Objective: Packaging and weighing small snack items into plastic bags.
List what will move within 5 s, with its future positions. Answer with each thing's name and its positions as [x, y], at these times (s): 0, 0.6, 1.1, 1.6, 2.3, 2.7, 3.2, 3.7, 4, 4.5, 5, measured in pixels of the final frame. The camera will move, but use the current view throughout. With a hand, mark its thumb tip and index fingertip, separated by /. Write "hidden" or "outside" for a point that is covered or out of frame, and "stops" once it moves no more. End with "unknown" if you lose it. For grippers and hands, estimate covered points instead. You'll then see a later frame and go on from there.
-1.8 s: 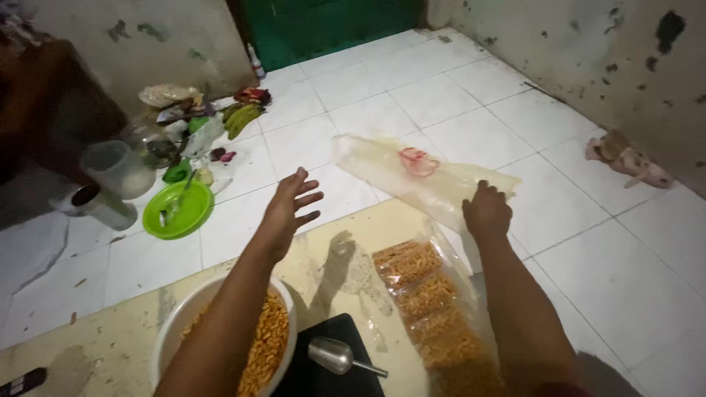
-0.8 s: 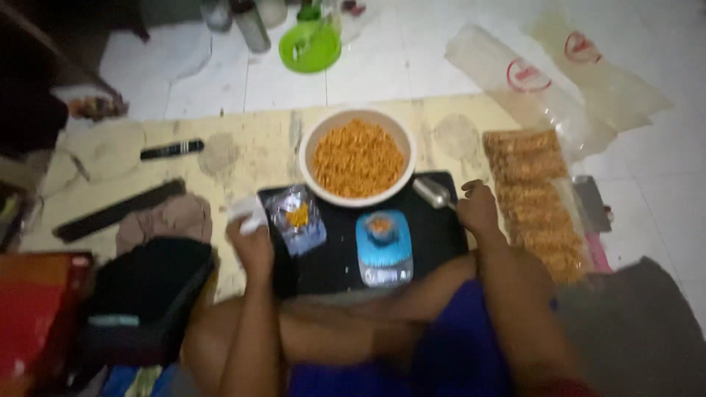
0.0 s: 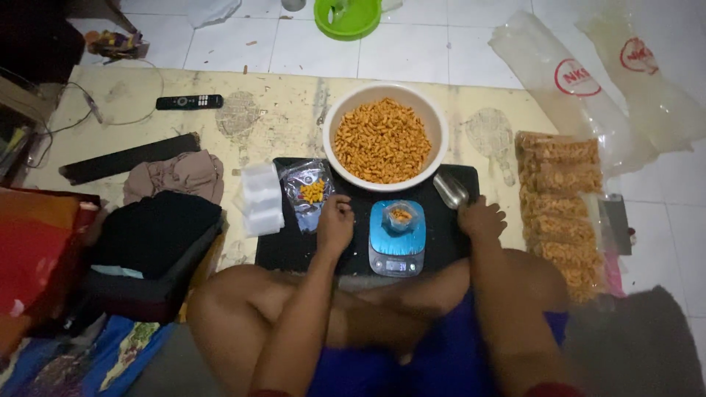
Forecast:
metal scoop: [451, 190] [451, 144] [407, 142] [439, 157] [444, 204] [437, 207] [430, 210] [467, 166] [474, 170] [447, 161] [396, 152]
left hand: [347, 209]/[345, 200] [352, 179]/[335, 174] [355, 179]/[335, 167] [352, 183]/[332, 174] [337, 201]/[320, 194] [348, 209]/[346, 197] [365, 220]/[365, 206] [362, 219]/[362, 204] [362, 218]/[362, 203] [358, 199]/[347, 190] [355, 186]/[329, 168]
right hand: [461, 201]/[481, 201] [463, 151]/[479, 140] [415, 137]/[423, 138] [466, 155]/[461, 149] [471, 200]/[462, 183] [460, 203]/[459, 185] [460, 214]/[447, 187] [494, 170]/[496, 151] [497, 174]/[504, 161] [466, 159]/[471, 147] [404, 155]/[408, 147]

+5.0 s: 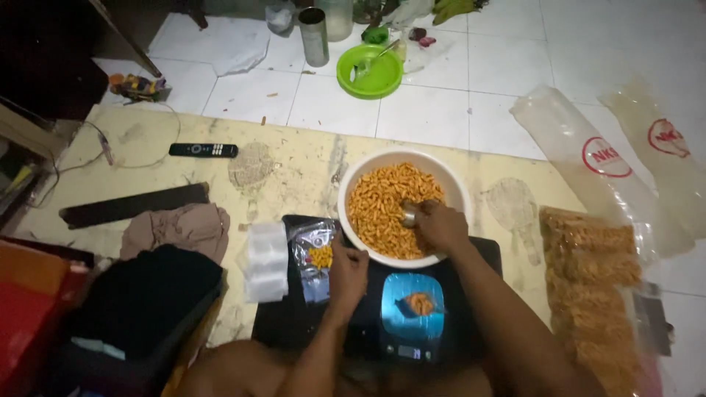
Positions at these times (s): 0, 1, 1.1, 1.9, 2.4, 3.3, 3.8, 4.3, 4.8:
metal scoop: [410, 216] [458, 232] [463, 236] [472, 308] [470, 311] [467, 264] [427, 217] stops
left hand: [365, 252]/[338, 229] [364, 257]/[340, 239] [365, 257]/[342, 239] [364, 257]/[340, 240] [363, 256]/[340, 241] [360, 258]/[336, 241] [365, 262]/[364, 257] [397, 303]/[395, 286] [403, 297]/[404, 291]
right hand: [419, 220]/[423, 210] [484, 234]/[479, 224] [490, 238]/[483, 227] [500, 304]/[490, 279] [499, 312]/[489, 284] [489, 271]/[492, 247] [446, 230]/[449, 213] [455, 314]/[457, 293] [453, 300]/[451, 293]

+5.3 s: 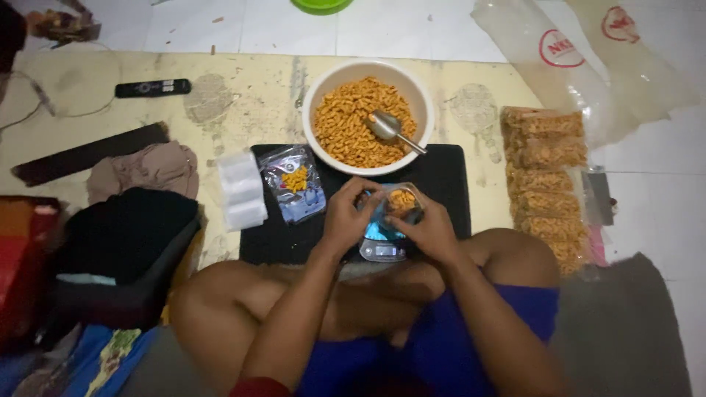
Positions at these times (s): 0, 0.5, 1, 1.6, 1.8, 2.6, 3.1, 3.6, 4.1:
small clear bag of snacks: [400, 204] [456, 173] [457, 167] [394, 196] [397, 194] [463, 167] [471, 159] [451, 168] [452, 169]
left hand: [381, 194]/[378, 190] [347, 172]/[341, 162] [345, 170]/[340, 162] [379, 192]/[376, 191] [379, 191]/[377, 191] [363, 175]/[353, 161] [360, 171]/[352, 161] [357, 173]/[349, 162] [363, 181]/[356, 168]
right hand: [388, 220]/[401, 185] [438, 188]/[455, 169] [442, 179]/[456, 171] [412, 205]/[415, 196] [417, 200]/[422, 200] [445, 176]/[460, 158] [454, 164]/[474, 162] [438, 177]/[455, 168] [442, 176]/[473, 164]

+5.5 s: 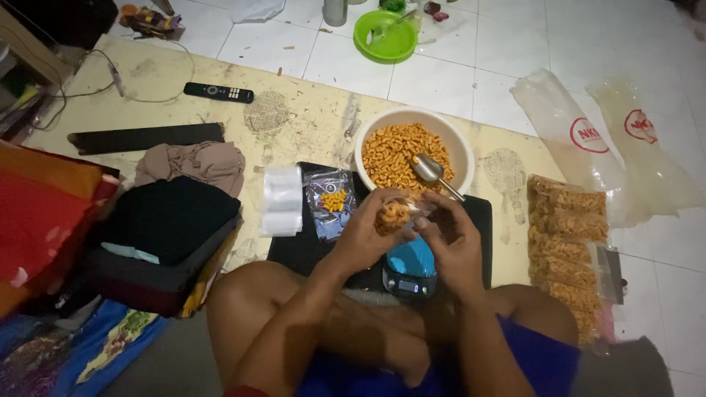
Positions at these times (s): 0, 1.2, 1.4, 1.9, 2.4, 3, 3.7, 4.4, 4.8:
small clear bag of snacks: [394, 215] [392, 232] [392, 233] [399, 240] [410, 246] [415, 249] [428, 244] [426, 247] [423, 253]
left hand: [412, 228]/[402, 195] [408, 229]/[405, 219] [409, 230]/[406, 220] [407, 233]/[404, 214] [412, 229]/[405, 226] [412, 237]/[404, 235] [417, 243]/[410, 235] [416, 242]/[411, 237] [415, 236]/[412, 234]
right hand: [420, 221]/[427, 199] [422, 226]/[419, 219] [421, 227]/[420, 220] [424, 226]/[425, 221] [428, 226]/[427, 223] [425, 228]/[426, 228] [443, 219]/[445, 216] [439, 225]/[437, 222] [433, 230]/[434, 228]

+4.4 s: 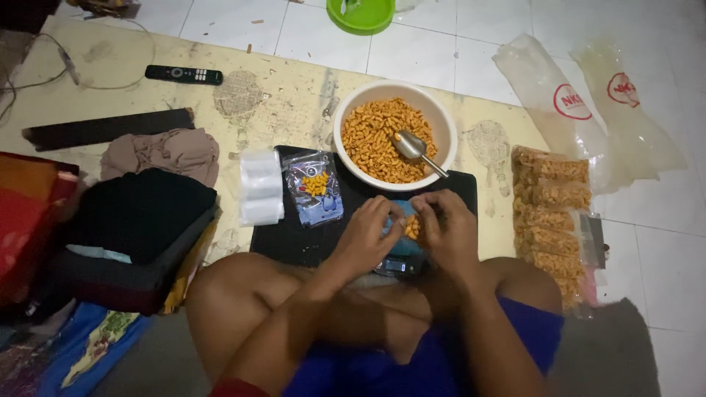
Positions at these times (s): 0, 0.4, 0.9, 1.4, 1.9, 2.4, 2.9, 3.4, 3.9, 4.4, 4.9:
small clear bag of snacks: [411, 227] [409, 233] [417, 228] [422, 225] [419, 229] [400, 233] [391, 245] [388, 240] [400, 246] [396, 244] [547, 222]
left hand: [401, 222]/[396, 218] [399, 217]/[397, 215] [402, 222]/[398, 219] [402, 226]/[398, 223] [394, 227]/[390, 221] [402, 222]/[399, 212] [398, 222]/[398, 216] [392, 218]/[388, 215] [393, 229]/[381, 226] [379, 205]/[380, 209] [387, 214]/[387, 209]
right hand: [423, 204]/[422, 201] [418, 209]/[419, 207] [430, 199]/[430, 197] [437, 197]/[438, 195] [436, 199]/[437, 199] [417, 221]/[421, 209] [417, 220]/[413, 222] [408, 224]/[418, 222] [424, 225]/[426, 231] [396, 245]/[399, 228] [554, 226]/[550, 225]

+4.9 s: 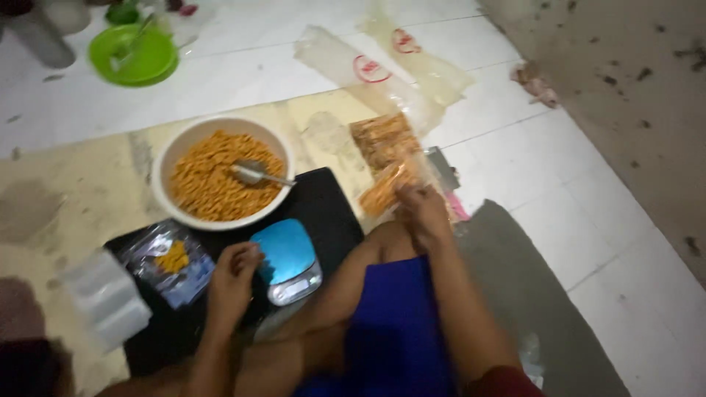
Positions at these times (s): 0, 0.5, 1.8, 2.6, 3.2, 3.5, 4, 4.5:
small clear bag of snacks: [387, 190] [412, 168] hidden hidden [399, 192] stops
empty small clear zip bag: hidden hidden hidden [98, 273] [193, 262] [222, 261] [251, 268] [248, 271]
left hand: [255, 254]/[255, 248] [248, 250]/[248, 245] outside [82, 286]/[35, 271] [158, 254]/[148, 263] [195, 260]/[179, 266] [249, 273]/[234, 265] [243, 273]/[246, 264]
right hand: [398, 188]/[398, 186] [422, 162]/[423, 173] [143, 279]/[153, 270] [121, 242]/[126, 249] [231, 273]/[224, 273] [252, 267]/[240, 256] [260, 270]/[256, 253] [252, 290]/[237, 268]

